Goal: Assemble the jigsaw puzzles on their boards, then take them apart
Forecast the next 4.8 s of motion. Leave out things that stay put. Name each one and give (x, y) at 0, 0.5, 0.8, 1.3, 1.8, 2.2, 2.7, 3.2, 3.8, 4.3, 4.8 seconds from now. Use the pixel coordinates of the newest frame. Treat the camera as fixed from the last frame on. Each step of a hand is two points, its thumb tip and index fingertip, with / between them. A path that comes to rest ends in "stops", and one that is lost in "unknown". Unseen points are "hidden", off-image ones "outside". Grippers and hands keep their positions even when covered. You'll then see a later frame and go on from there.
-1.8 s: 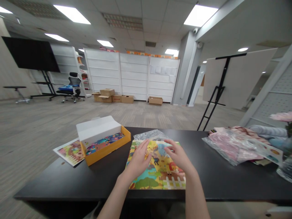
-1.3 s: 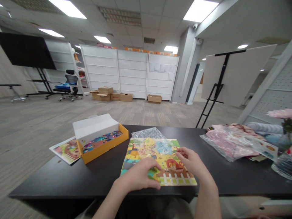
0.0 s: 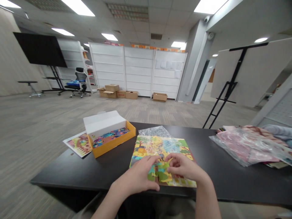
green puzzle piece bunch: (161, 170) (158, 169) (158, 170) (158, 170) (158, 167) (159, 165) (160, 160) (163, 154) (165, 150) (165, 147) hidden
left hand: (157, 192)/(161, 160) (151, 179)/(155, 171) (152, 183)/(156, 172) (154, 182)/(154, 171) (152, 173)/(152, 172) (147, 168)/(155, 160) (161, 171)/(167, 158) (164, 165)/(161, 155) (157, 158)/(158, 145) (153, 160)/(158, 148) (135, 185)/(140, 166)
right hand: (165, 171)/(165, 164) (164, 162)/(164, 160) (163, 163)/(161, 162) (162, 164)/(161, 163) (162, 163)/(162, 161) (162, 162)/(164, 160) (162, 157)/(163, 158) (167, 153)/(166, 148) (170, 149)/(170, 150) (169, 146)/(170, 142) (147, 168)/(143, 167)

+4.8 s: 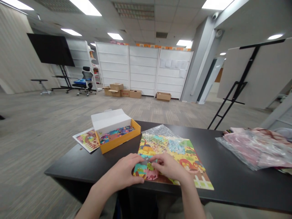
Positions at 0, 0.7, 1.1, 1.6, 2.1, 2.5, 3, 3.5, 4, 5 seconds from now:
teal and brown puzzle piece bunch: (141, 168) (140, 169) (140, 172) (171, 150) (174, 147) (167, 144) hidden hidden hidden hidden
left hand: (141, 182)/(145, 164) (141, 178)/(146, 162) (140, 185)/(150, 162) (166, 167)/(166, 160) (171, 162)/(166, 143) (167, 162)/(165, 142) (167, 166)/(169, 159) (168, 167)/(169, 162) (168, 166)/(170, 154) (169, 167)/(170, 157)
right hand: (152, 166)/(148, 165) (147, 172)/(144, 172) (147, 170)/(144, 170) (174, 150)/(175, 150) (178, 146)/(178, 148) (166, 146)/(164, 136) (201, 161)/(201, 160) (197, 158)/(199, 158) (192, 153)/(190, 153) (189, 161)/(187, 158)

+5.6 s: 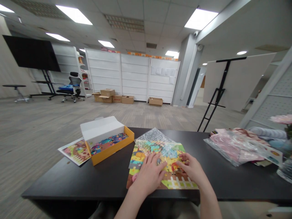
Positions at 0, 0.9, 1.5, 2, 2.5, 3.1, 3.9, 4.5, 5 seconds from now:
red and orange puzzle piece bunch: (177, 166) (176, 166) (177, 162) (163, 150) hidden hidden hidden hidden hidden
yellow patterned puzzle piece bunch: hidden hidden hidden hidden (168, 166) (166, 163) (169, 157) hidden hidden
left hand: (163, 171)/(167, 165) (164, 171)/(166, 163) (164, 170)/(164, 156) (163, 167)/(162, 148) (161, 168)/(158, 150) (159, 165)/(157, 149) (160, 165)/(160, 148) (156, 165)/(160, 148) (151, 163)/(154, 158)
right hand: (176, 161)/(178, 158) (174, 160)/(174, 160) (179, 155)/(178, 153) (163, 149)/(164, 145) (174, 162)/(173, 163) (168, 163)/(169, 157) (174, 155)/(173, 154) (168, 162)/(167, 163) (164, 174)/(161, 171)

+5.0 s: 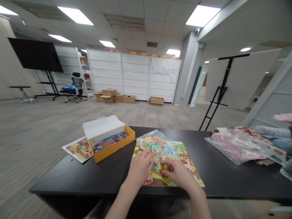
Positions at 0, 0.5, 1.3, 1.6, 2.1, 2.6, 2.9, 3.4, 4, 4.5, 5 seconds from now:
yellow and blue puzzle piece bunch: (159, 167) (157, 167) (160, 170) (161, 162) (158, 151) hidden hidden hidden hidden hidden hidden
multicolored puzzle piece bunch: hidden hidden hidden hidden hidden (139, 163) (140, 163) (143, 161) (143, 160) (144, 162) (148, 163)
left hand: (152, 161)/(155, 156) (152, 157)/(154, 158) (155, 160)/(156, 161) (152, 156)/(157, 148) (150, 156)/(156, 145) (133, 158)/(131, 151) (138, 161)/(133, 154) (140, 166)/(138, 154) (138, 167)/(141, 156) (139, 163)/(140, 156) (150, 170)/(151, 158)
right hand: (164, 172)/(161, 169) (164, 173)/(162, 172) (165, 168)/(167, 170) (169, 159)/(167, 162) (161, 152)/(161, 144) (147, 174)/(142, 171) (147, 172)/(143, 163) (152, 170)/(148, 165) (152, 171)/(148, 167) (152, 170)/(148, 168) (159, 167)/(151, 161)

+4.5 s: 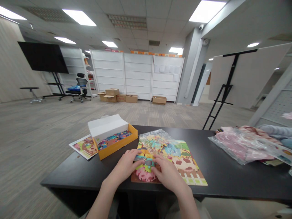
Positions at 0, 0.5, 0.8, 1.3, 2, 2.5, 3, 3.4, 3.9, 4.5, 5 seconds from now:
left hand: (142, 161)/(142, 154) (153, 167)/(153, 156) (152, 169)/(152, 161) (150, 169)/(150, 161) (150, 170)/(150, 162) (150, 169)/(147, 163) (150, 170)/(148, 163) (149, 168)/(150, 162) (148, 168)/(150, 162) (153, 163)/(148, 160) (148, 163)/(145, 158)
right hand: (154, 168)/(151, 166) (161, 165)/(154, 159) (160, 164)/(154, 160) (156, 166)/(152, 161) (157, 164)/(154, 163) (156, 163)/(156, 162) (156, 162)/(156, 162) (157, 161)/(157, 147) (159, 150)/(158, 152) (160, 145)/(158, 144) (156, 158)/(153, 161)

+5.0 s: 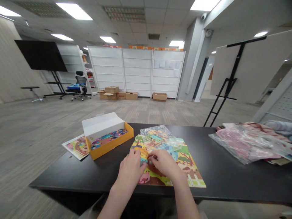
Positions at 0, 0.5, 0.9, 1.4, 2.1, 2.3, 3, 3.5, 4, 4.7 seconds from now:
multicolored puzzle piece bunch: (144, 158) (144, 157) (144, 157) (143, 158) (142, 158) (158, 149) (160, 150) hidden hidden hidden
left hand: (143, 163)/(140, 158) (142, 164)/(141, 157) (141, 164)/(141, 158) (140, 164)/(140, 159) (141, 163)/(141, 160) (148, 160)/(147, 154) (157, 160)/(154, 142) (155, 163)/(158, 152) (156, 161)/(156, 155) (154, 153)/(151, 146)
right hand: (152, 158)/(148, 160) (153, 160)/(147, 159) (153, 160)/(146, 157) (150, 159)/(143, 151) (145, 156)/(146, 155) (163, 143)/(162, 141) (164, 145)/(162, 143) (176, 147)/(173, 145) (184, 154)/(184, 150) (180, 150)/(181, 146)

